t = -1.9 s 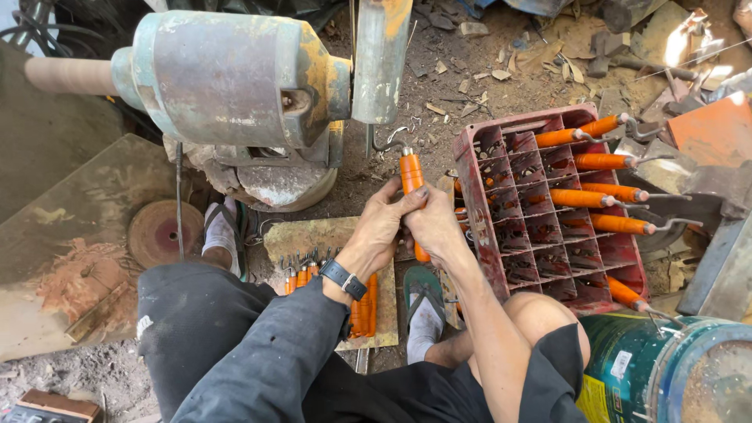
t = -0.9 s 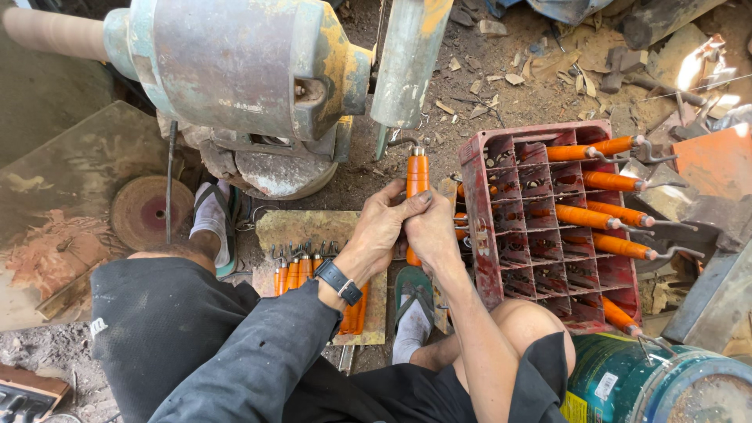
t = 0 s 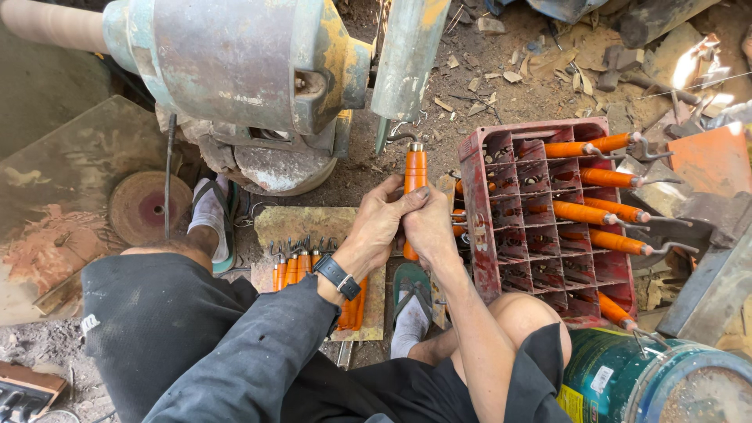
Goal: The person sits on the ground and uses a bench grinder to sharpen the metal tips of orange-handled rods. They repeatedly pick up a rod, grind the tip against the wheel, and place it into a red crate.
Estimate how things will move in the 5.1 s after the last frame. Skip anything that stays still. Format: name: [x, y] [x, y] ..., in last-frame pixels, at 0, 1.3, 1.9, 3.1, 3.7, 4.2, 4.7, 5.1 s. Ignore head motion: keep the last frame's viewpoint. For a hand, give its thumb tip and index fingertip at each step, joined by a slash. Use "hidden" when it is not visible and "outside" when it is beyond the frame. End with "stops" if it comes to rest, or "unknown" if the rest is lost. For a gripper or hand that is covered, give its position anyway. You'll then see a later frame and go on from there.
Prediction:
orange-handled hooked tool: [415, 197] [416, 195] [416, 203] [405, 217] [387, 208] [388, 202] [388, 209] [386, 203]
left hand: [423, 191]/[421, 178] [425, 190]/[420, 176] [423, 199]/[416, 183] [422, 202]/[408, 187] [402, 194]/[400, 183] [404, 188]/[402, 175] [403, 195]/[401, 183] [401, 189]/[401, 179]
right hand: [403, 203]/[400, 194] [405, 201]/[402, 195] [404, 212]/[400, 200] [391, 219]/[392, 212] [370, 206]/[368, 208] [372, 199]/[371, 201] [375, 208]/[373, 203] [373, 200]/[375, 192]

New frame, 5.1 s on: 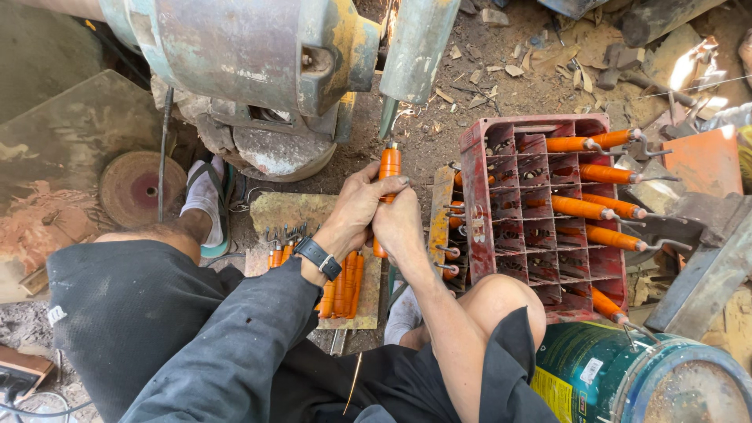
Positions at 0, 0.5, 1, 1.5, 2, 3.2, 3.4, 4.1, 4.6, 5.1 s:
orange-handled hooked tool: [387, 195] [387, 193] [384, 209] [410, 219] [415, 202] [409, 192] [409, 192] [407, 192] [408, 205] [381, 224]
left hand: [403, 181]/[403, 171] [402, 177]/[402, 167] [399, 193]/[397, 187] [428, 197]/[426, 189] [424, 179]/[438, 181] [418, 172]/[429, 174] [419, 171]/[432, 174] [416, 172]/[427, 172] [419, 186]/[430, 193] [385, 184]/[393, 189]
right hand: [374, 191]/[376, 184] [370, 188]/[371, 183] [370, 210]/[368, 211] [394, 229]/[409, 198] [394, 214]/[405, 200] [389, 195]/[397, 188] [389, 199]/[397, 191] [388, 197]/[398, 183] [387, 216]/[399, 202] [358, 243]/[361, 225]

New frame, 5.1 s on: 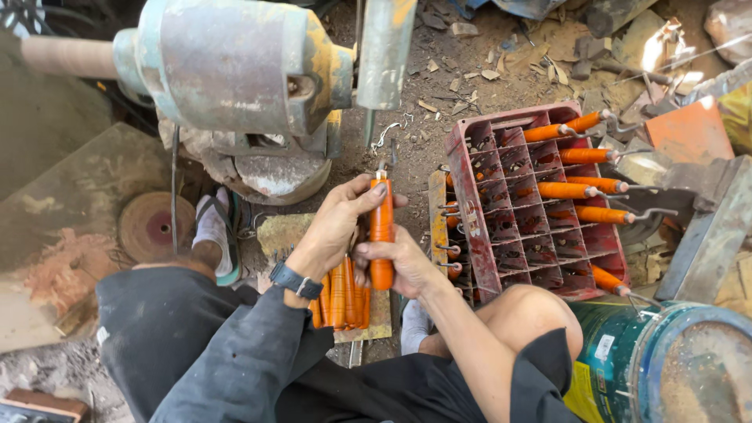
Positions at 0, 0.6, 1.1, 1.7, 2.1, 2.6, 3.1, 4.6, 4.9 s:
orange-handled hooked tool: [381, 226] [353, 217] [350, 207] [352, 204] [352, 203] [353, 204] [350, 205] [361, 221] [365, 224]
left hand: [378, 187]/[387, 192] [363, 185]/[363, 176] [361, 184]/[361, 179] [364, 185]/[362, 179] [364, 184]/[364, 180] [365, 183]/[364, 182] [361, 185]/[360, 184] [378, 196]/[359, 193] [388, 199]/[361, 201]
right hand: [361, 246]/[363, 230] [330, 244]/[334, 241] [327, 226]/[330, 224] [334, 220]/[340, 205] [335, 218]/[349, 201] [336, 218]/[360, 202] [333, 220]/[359, 196] [348, 254]/[359, 261] [357, 257]/[373, 266]

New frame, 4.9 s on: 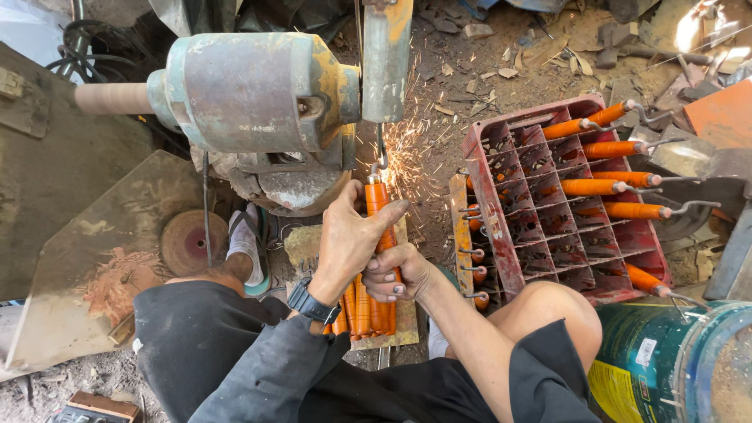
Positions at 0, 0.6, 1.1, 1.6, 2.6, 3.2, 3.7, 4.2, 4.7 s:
orange-handled hooked tool: [382, 229] [359, 266] [348, 293] hidden hidden hidden hidden hidden hidden
orange-handled hooked tool: [646, 281] [646, 281] [646, 281] [646, 281] [609, 197] [443, 196] [428, 192] [431, 190] [429, 185]
left hand: [402, 204]/[376, 207] [380, 251]/[368, 232] [359, 281]/[342, 264] [436, 256]/[429, 254] [489, 243]/[477, 216] [422, 211]/[421, 216] [423, 175]/[426, 170] stops
right hand: [375, 261]/[391, 270] [365, 312]/[375, 289] [381, 295]/[389, 276] [568, 240]/[565, 236] [662, 187]/[698, 158] [420, 187]/[428, 184] [405, 186]/[409, 183] [412, 190]/[414, 185] [411, 185]/[411, 178]

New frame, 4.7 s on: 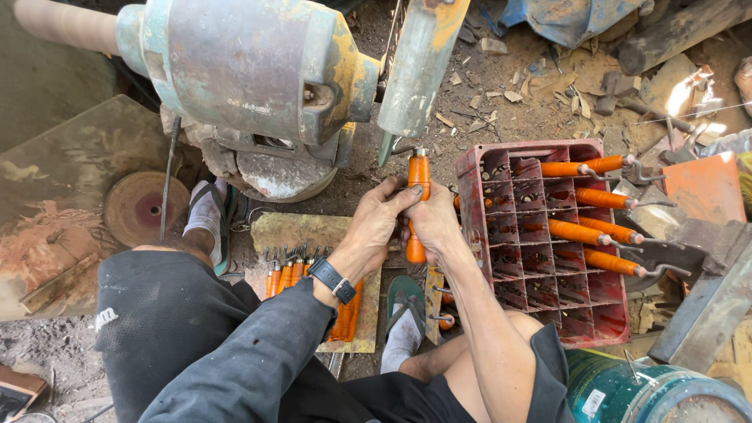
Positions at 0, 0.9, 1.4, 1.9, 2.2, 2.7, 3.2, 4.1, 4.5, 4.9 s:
orange-handled hooked tool: [417, 202] [415, 213] [417, 205] [417, 202] [416, 204] [418, 207] [417, 207] [405, 228] [387, 222] [386, 214]
left hand: [418, 190]/[422, 185] [414, 203]/[414, 194] [414, 194]/[418, 190] [413, 189]/[417, 183] [412, 196]/[416, 186] [413, 198]/[417, 192] [413, 198]/[417, 191] [418, 212]/[407, 199] [403, 209]/[400, 200] [402, 198]/[401, 191]
right hand: [401, 200]/[402, 193] [398, 207]/[398, 206] [401, 201]/[401, 195] [400, 199]/[400, 192] [399, 205]/[399, 195] [400, 207]/[400, 197] [400, 207]/[400, 196] [385, 234]/[386, 224] [376, 225]/[371, 232] [376, 211]/[371, 210]

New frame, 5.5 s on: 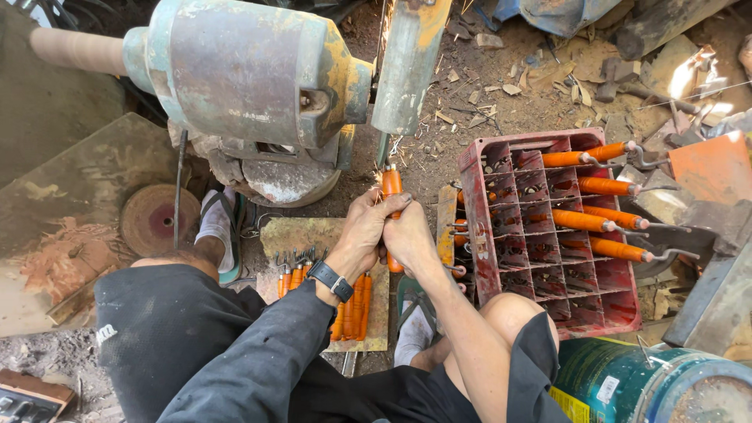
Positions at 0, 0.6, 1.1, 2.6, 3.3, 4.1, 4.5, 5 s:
orange-handled hooked tool: [394, 214] [392, 212] [392, 218] [419, 216] [410, 204] [411, 207] [410, 207] [426, 236]
left hand: [405, 198]/[404, 191] [403, 194]/[404, 186] [404, 200]/[403, 193] [422, 200]/[432, 194] [415, 192]/[425, 185] [412, 192]/[423, 187] [413, 192]/[423, 184] [427, 216]/[438, 214]
right hand: [382, 214]/[377, 214] [382, 212]/[378, 211] [381, 216]/[378, 215] [402, 227]/[405, 215] [396, 207]/[399, 201] [395, 206]/[395, 200] [397, 207]/[396, 202] [407, 238]/[407, 225]

